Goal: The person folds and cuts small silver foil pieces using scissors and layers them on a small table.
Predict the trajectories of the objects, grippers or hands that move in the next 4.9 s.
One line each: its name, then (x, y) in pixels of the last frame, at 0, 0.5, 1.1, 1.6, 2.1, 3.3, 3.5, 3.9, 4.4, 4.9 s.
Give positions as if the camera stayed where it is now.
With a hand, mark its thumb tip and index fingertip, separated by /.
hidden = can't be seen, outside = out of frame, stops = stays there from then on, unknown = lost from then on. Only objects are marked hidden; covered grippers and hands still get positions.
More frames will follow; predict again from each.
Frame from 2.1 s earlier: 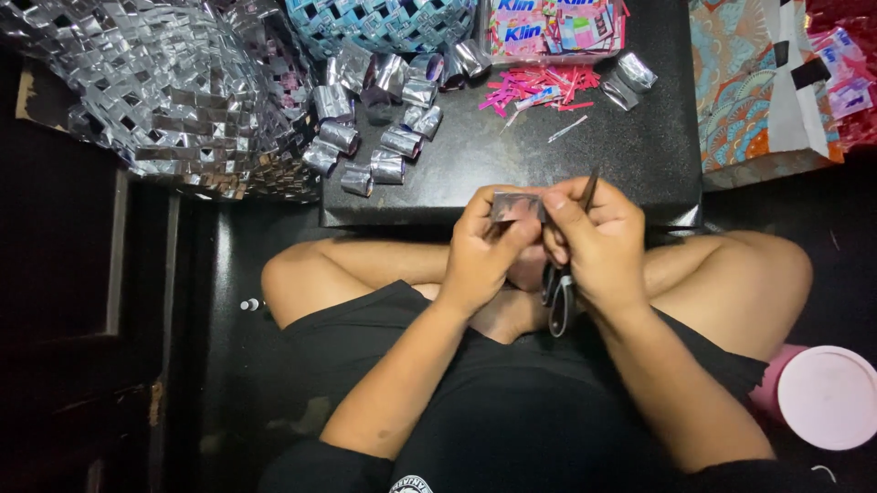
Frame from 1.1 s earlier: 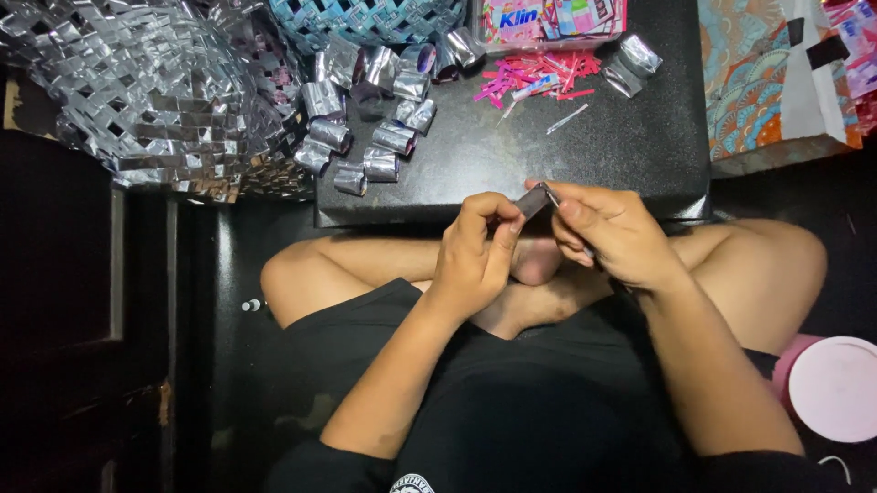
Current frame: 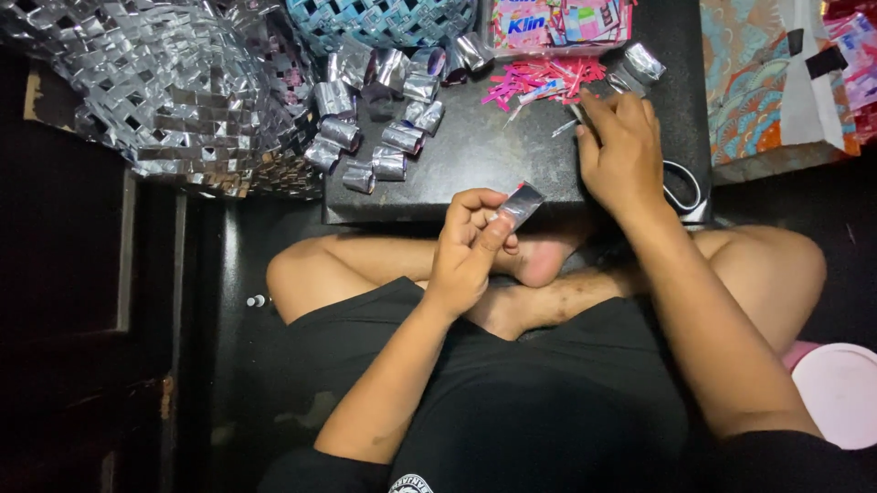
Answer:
small silver foil piece: (519, 207) (514, 205) (510, 208) (513, 213) (512, 213) (505, 292) (511, 294) (502, 285) (511, 308) (522, 296)
left hand: (503, 226)/(499, 198) (514, 224)/(506, 199) (507, 214)/(503, 205) (509, 215)/(508, 207) (504, 210)/(500, 190) (477, 295)/(484, 293) (481, 300)/(488, 295) (478, 282)/(486, 282) (482, 311)/(479, 307) (487, 312)/(496, 304)
right hand: (584, 130)/(583, 95) (534, 206)/(534, 189) (536, 218)/(537, 207) (534, 230)/(534, 220) (521, 242)/(526, 224) (528, 311)/(533, 298) (530, 312)/(537, 293) (532, 317)/(522, 298) (536, 329)/(547, 320) (533, 308)/(546, 300)

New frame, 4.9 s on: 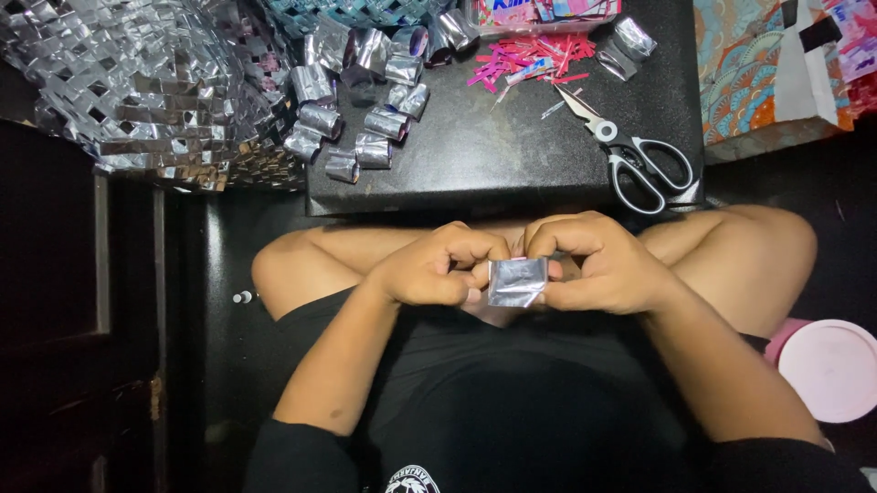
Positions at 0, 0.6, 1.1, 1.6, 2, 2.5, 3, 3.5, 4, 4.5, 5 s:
small silver foil piece: (517, 282) (528, 276) (543, 265) (517, 215) (542, 208) (523, 193) (537, 232) (538, 290) (537, 235) (539, 189) (534, 194)
left hand: (481, 299)/(490, 290) (503, 318)/(511, 301) (537, 305)/(526, 289) (494, 227)/(492, 204) (535, 223)/(544, 193) (514, 207)/(508, 200) (517, 235)/(510, 231) (520, 290)/(508, 292) (507, 237)/(502, 210) (514, 194)/(510, 174) (528, 201)/(526, 182)
right hand: (528, 294)/(542, 286) (532, 263)/(535, 233) (551, 249)/(545, 215) (510, 206)/(522, 217) (568, 192)/(553, 187) (544, 216)/(527, 188) (546, 222)/(541, 232) (560, 294)/(559, 289) (573, 235)/(579, 218) (573, 181)/(573, 165) (545, 198)/(545, 188)

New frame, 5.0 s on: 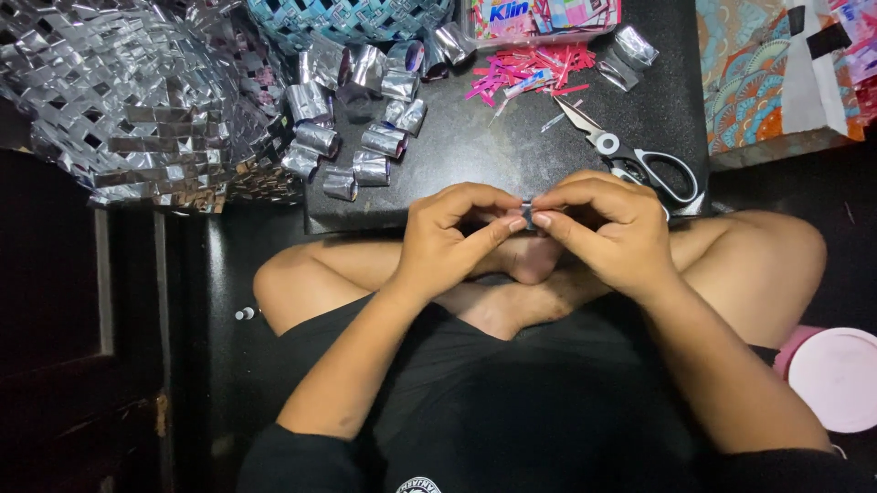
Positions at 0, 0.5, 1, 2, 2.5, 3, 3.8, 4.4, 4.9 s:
scissors with black and white handles: (625, 156) (625, 156) (625, 156) (625, 156) (625, 156) (625, 156) (625, 156) (609, 140) (607, 141)
small silver foil piece: (528, 215) (524, 229) (520, 229) (529, 225) (526, 227) (526, 263) (532, 196) (508, 157) (505, 160)
left hand: (521, 222)/(519, 203) (510, 233)/(508, 223) (509, 236)/(506, 226) (519, 237)/(519, 224) (514, 236)/(516, 238) (517, 277)/(498, 268) (510, 199)/(509, 186) (490, 158)/(486, 147) (500, 170)/(496, 149)
right hand: (539, 218)/(539, 209) (536, 228)/(534, 221) (533, 229)/(531, 226) (543, 227)/(543, 236) (538, 235)/(535, 233) (531, 266)/(552, 264) (553, 195)/(551, 177) (572, 145)/(596, 110) (520, 171)/(518, 148)

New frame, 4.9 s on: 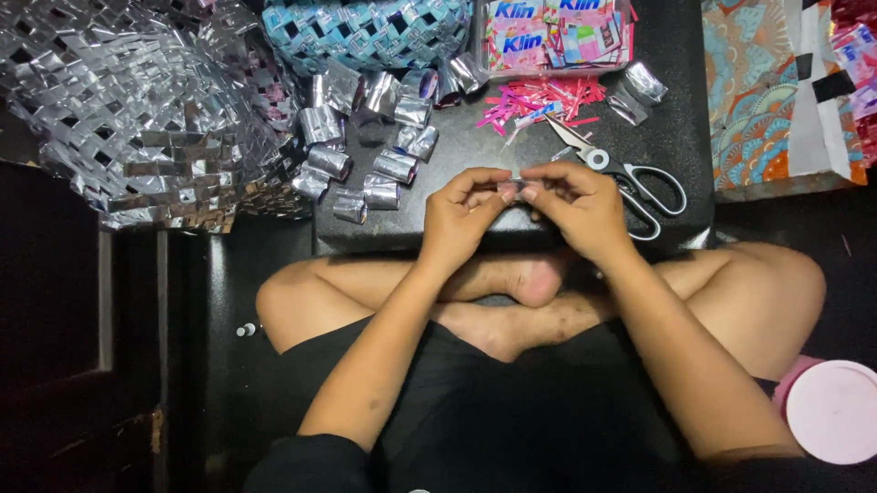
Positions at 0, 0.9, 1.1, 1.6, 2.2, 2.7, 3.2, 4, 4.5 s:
left hand: (510, 196)/(506, 175) (513, 199)/(514, 189) (519, 197)/(518, 191) (514, 199)/(514, 197) (510, 199)/(503, 199) (514, 201)/(512, 172) (508, 187)/(510, 172) (512, 201)/(511, 182) (513, 199)/(510, 187)
right hand: (529, 197)/(528, 175) (527, 193)/(529, 197) (528, 191)/(530, 196) (530, 190)/(531, 196) (534, 192)/(538, 176) (538, 179)/(544, 169) (542, 186)/(541, 170) (524, 199)/(528, 185) (525, 201)/(531, 190)

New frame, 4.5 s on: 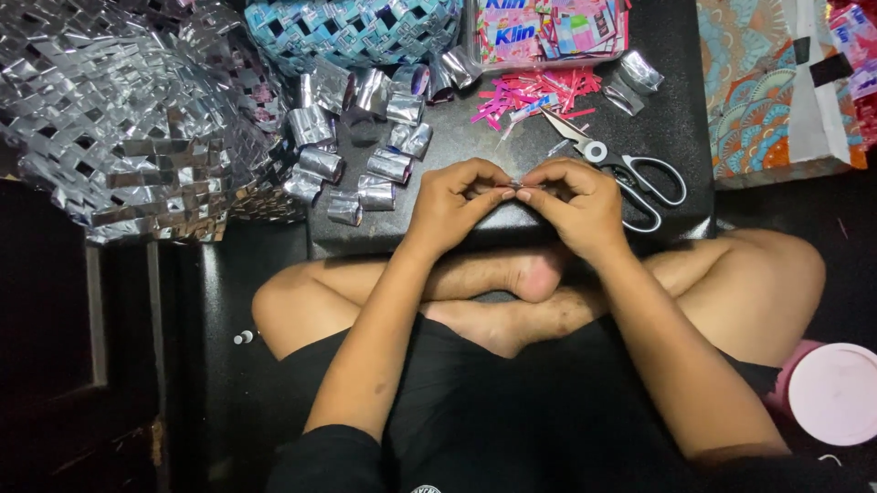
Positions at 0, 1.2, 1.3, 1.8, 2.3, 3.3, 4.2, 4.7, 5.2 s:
scissors with black and white handles: (614, 164) (614, 164) (614, 164) (614, 164) (614, 164) (597, 161) (551, 291) (606, 284) (550, 293)
small silver foil piece: (517, 186) (514, 191) (515, 192) (515, 187) (515, 195) (499, 201) (513, 234) (515, 258) (496, 231)
left hand: (509, 194)/(506, 183) (508, 194)/(507, 187) (508, 193)/(508, 186) (509, 185)/(509, 182) (508, 206)/(493, 204) (482, 211)/(465, 195) (495, 235)/(499, 261) (496, 259)/(491, 284) (499, 229)/(495, 237)
right hand: (521, 197)/(527, 185) (522, 193)/(526, 191) (522, 193)/(525, 192) (519, 189)/(521, 187) (524, 197)/(543, 195) (549, 144)/(565, 134) (516, 243)/(517, 270) (558, 228)/(547, 210) (526, 234)/(522, 231)

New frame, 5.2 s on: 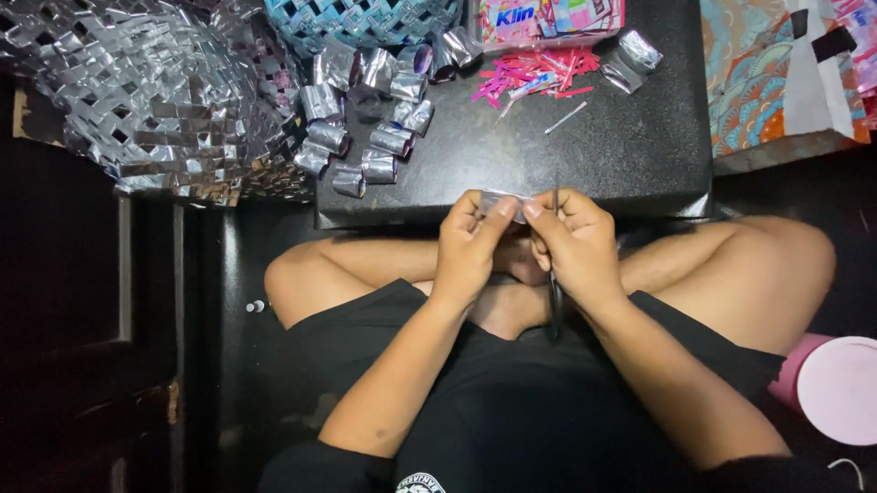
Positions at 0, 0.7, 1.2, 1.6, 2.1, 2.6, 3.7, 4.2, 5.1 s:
scissors with black and white handles: (555, 267) (567, 271) (618, 208) (654, 164) stops
small silver foil piece: (504, 207) (523, 209) (498, 210) (518, 204) (517, 206) (523, 199) (517, 230) (525, 283) (547, 305)
left hand: (506, 204)/(502, 213) (516, 226)/(498, 189) (490, 231)/(479, 214) (512, 224)/(499, 200) (534, 232)/(524, 211) (523, 214)/(515, 217) (497, 217)/(517, 210) (503, 276)/(502, 284) (519, 326)/(528, 318)
right hand: (533, 210)/(530, 208) (536, 226)/(504, 210) (626, 139)/(630, 86) (596, 150)/(591, 116) (537, 200)/(534, 189) (563, 198)/(559, 186) (542, 221)/(543, 194) (551, 286)/(537, 252) (562, 300)/(598, 285)

